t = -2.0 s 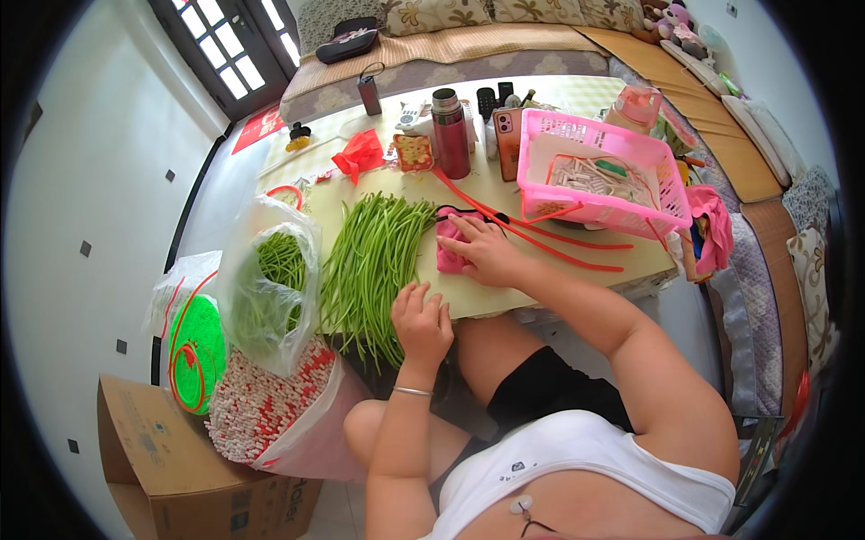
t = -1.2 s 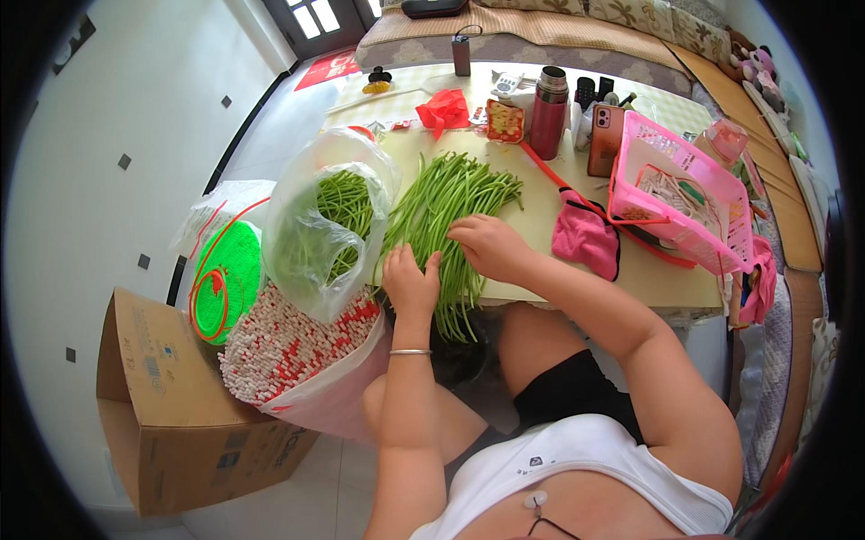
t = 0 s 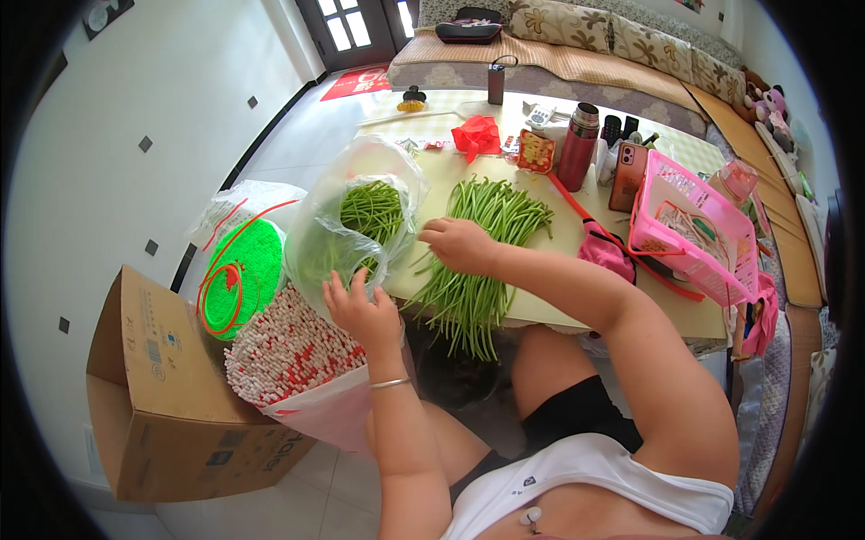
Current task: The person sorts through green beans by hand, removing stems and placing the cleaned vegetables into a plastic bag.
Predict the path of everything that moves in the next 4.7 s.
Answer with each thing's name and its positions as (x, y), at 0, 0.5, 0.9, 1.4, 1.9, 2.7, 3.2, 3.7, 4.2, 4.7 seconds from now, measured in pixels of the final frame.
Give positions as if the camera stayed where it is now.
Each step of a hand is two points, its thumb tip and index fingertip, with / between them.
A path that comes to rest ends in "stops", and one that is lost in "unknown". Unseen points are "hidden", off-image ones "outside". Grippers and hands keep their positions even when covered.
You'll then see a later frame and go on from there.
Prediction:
clear plastic bag of green beans: (355, 224) (395, 201) (415, 197) (428, 170) (448, 184) (468, 190) (466, 203) (453, 213) (435, 202) (428, 169)
left hand: (375, 287)/(362, 272) (419, 263)/(395, 258) (392, 247)/(328, 238) (460, 246)/(418, 207) (501, 253)/(480, 240) (450, 240)/(424, 203) (437, 242)/(412, 212) (459, 229)/(451, 181) (429, 238)/(425, 226) (419, 224)/(409, 218)
right hand: (435, 249)/(418, 234) (475, 242)/(467, 243) (509, 212)/(495, 211) (389, 160)/(392, 188) (398, 139)/(389, 137) (459, 176)/(450, 166) (465, 154)/(460, 145) (473, 218)/(461, 211) (463, 124)/(457, 134) (470, 248)/(460, 241)

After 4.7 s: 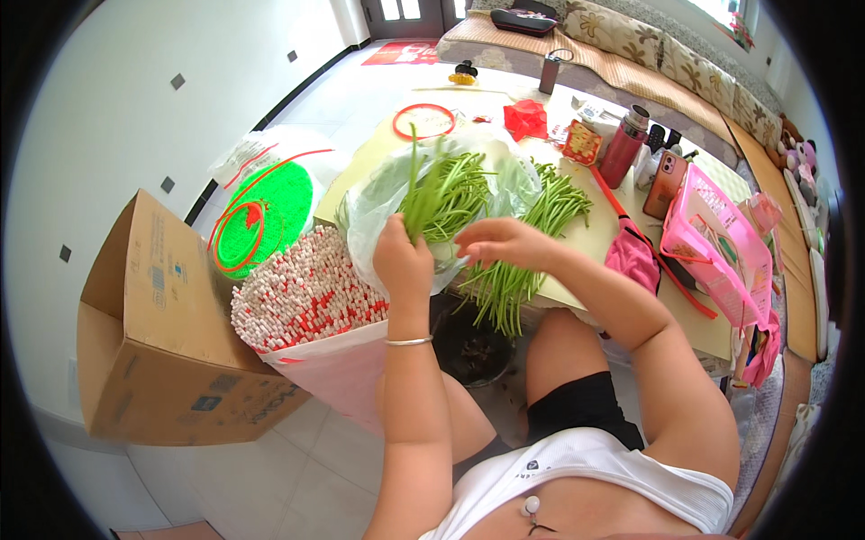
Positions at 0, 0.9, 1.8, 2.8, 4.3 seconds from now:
bunch of long green beans: (424, 209) (454, 249) (433, 256) (502, 198) (581, 171)
left hand: (419, 224)/(408, 219) (482, 279)/(471, 245) (431, 276)/(452, 274) (502, 233)/(494, 208) (551, 155)/(543, 141)
right hand: (469, 248)/(460, 242) (432, 271)/(420, 225) (478, 223)/(462, 222) (478, 217)/(459, 197) (580, 151)/(579, 148)

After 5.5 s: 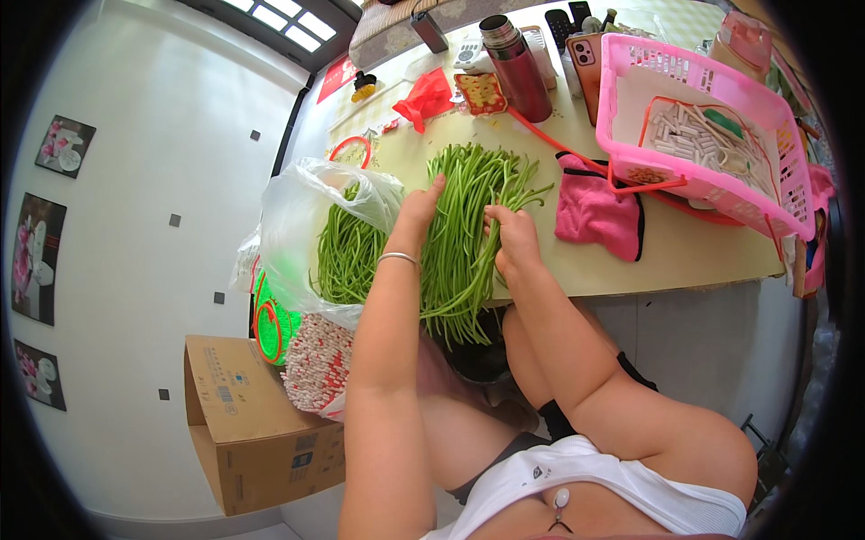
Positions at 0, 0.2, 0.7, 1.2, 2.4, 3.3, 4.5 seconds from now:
bunch of long green beans: (500, 219) (499, 218) (497, 214) (487, 214) (488, 214) (480, 215) (498, 215)
left hand: (439, 176)/(435, 194) (446, 179)/(442, 199) (466, 174)/(461, 196) (447, 165)/(464, 186) (423, 183)/(453, 188) (414, 189)/(436, 194) (464, 280)/(467, 242)
right hand: (489, 206)/(490, 203) (486, 203)/(484, 202) (482, 193)/(472, 193) (460, 210)/(453, 202) (472, 198)/(459, 192) (465, 200)/(456, 198) (486, 196)/(483, 185)

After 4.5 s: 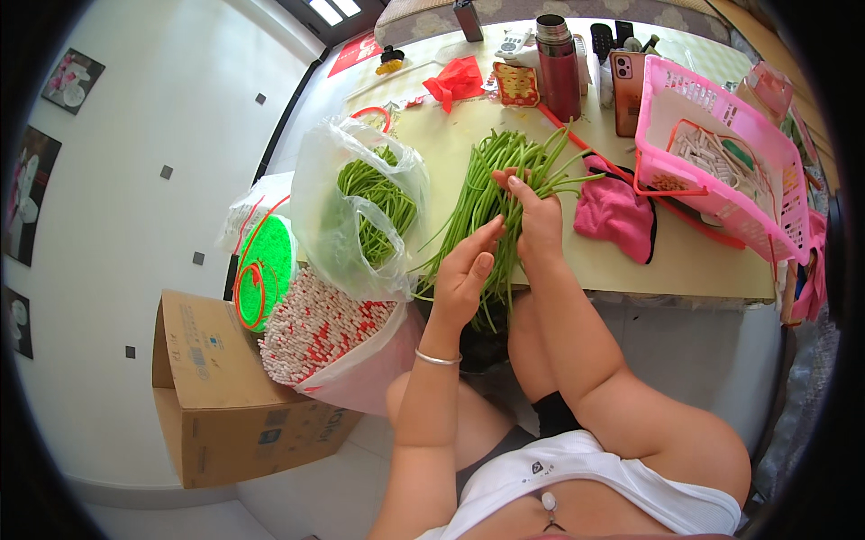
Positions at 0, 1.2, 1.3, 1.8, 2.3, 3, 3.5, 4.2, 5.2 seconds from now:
bunch of long green beans: (522, 200) (537, 219) (542, 216) (532, 199) (552, 201) (479, 235) (465, 242) (400, 262) (429, 261)
left hand: (489, 254)/(490, 220) (443, 216)/(473, 200) (444, 216)/(472, 200) (490, 234)/(497, 216) (460, 222)/(455, 211) (458, 252)/(444, 224) (470, 267)/(468, 244) (405, 256)/(413, 256) (434, 263)/(443, 260)
right hand: (514, 179)/(511, 168) (534, 189)/(527, 186) (545, 186)/(538, 181) (524, 175)/(518, 167) (541, 174)/(535, 165) (467, 210)/(455, 207) (439, 243)/(426, 239) (488, 203)/(474, 207) (476, 205)/(476, 209)

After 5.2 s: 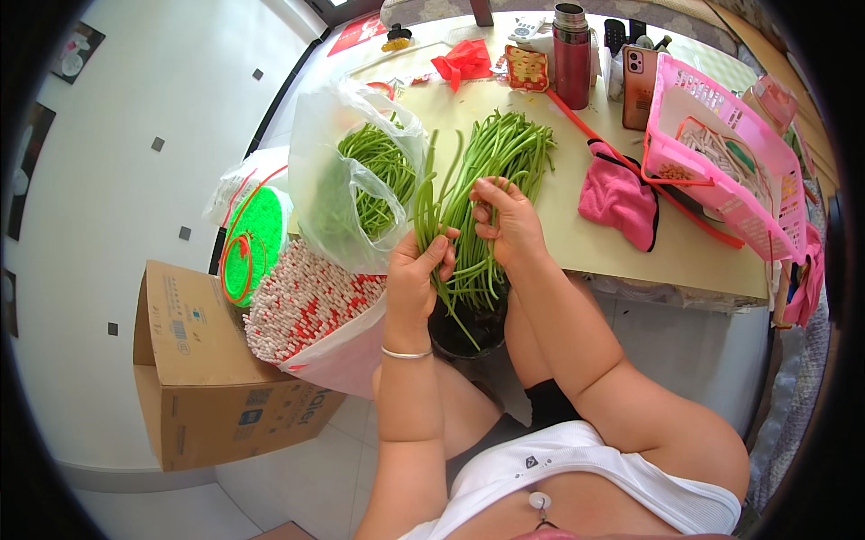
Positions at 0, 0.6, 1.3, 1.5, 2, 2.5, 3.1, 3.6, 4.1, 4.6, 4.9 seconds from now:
bunch of long green beans: (432, 232) (440, 230) (466, 229) (467, 229) (479, 230) (473, 224) (492, 221) (475, 223) (468, 218) (470, 222) (485, 205)
left hand: (439, 234)/(448, 232) (441, 234)/(449, 233) (432, 239)/(448, 252) (438, 237)/(457, 249) (418, 227)/(432, 237) (440, 231)/(455, 240) (409, 223)/(428, 211) (426, 227)/(440, 208) (442, 235)/(465, 234) (476, 241)/(478, 226) (477, 241)/(477, 241)
right hand: (485, 179)/(484, 183) (491, 176)/(477, 173) (488, 175)/(482, 175) (479, 183)/(472, 180) (513, 167)/(503, 172) (454, 204)/(452, 200) (489, 186)/(481, 187) (456, 206)/(452, 201) (460, 202)/(453, 203) (467, 191)/(458, 188) (497, 165)/(474, 164)

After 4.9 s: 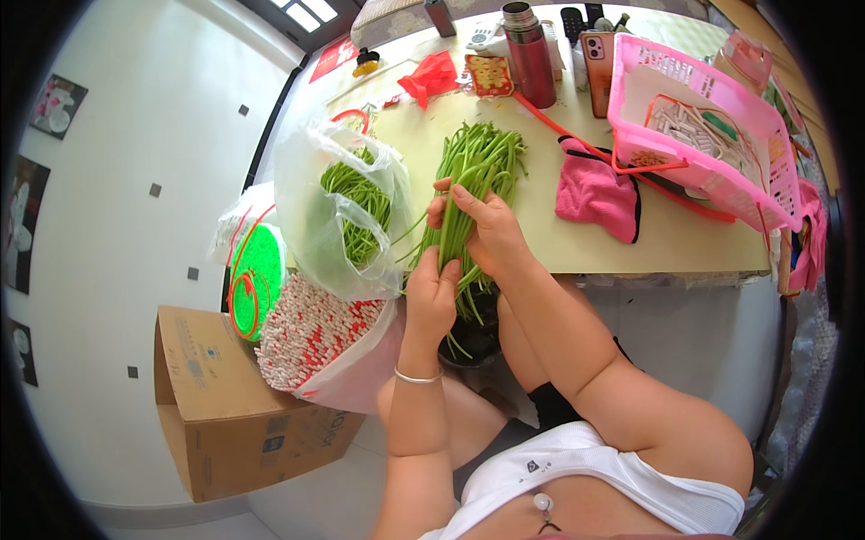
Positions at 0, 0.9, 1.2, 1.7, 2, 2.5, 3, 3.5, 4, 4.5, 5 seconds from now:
clear plastic bag of green beans: (343, 202) (343, 202) (343, 202) (341, 207) (342, 211) (336, 224) (347, 223) (345, 220) stops
bunch of long green beans: (457, 223) (471, 212) hidden hidden hidden hidden hidden hidden hidden hidden hidden
small bunch of long green beans: hidden hidden hidden hidden hidden hidden hidden (332, 207) (299, 210) (240, 282) (329, 326)
left hand: (455, 258)/(455, 258) (452, 197)/(437, 196) (462, 219)/(449, 209) (359, 229)/(360, 223) (347, 267)/(330, 263) (333, 227)/(333, 222) (333, 198)/(322, 197) (333, 209)/(320, 202) (298, 219)/(287, 222) (204, 252)/(219, 265) (306, 311)/(322, 321)
right hand: (461, 183)/(440, 185) (537, 159)/(516, 171) (508, 149)/(455, 148) (413, 207)/(388, 213) (372, 247)/(366, 227) (377, 252)/(371, 245) (379, 262)/(367, 215) (384, 242)/(382, 190) (397, 216)/(400, 173) (395, 225)/(384, 222) (423, 197)/(416, 193)

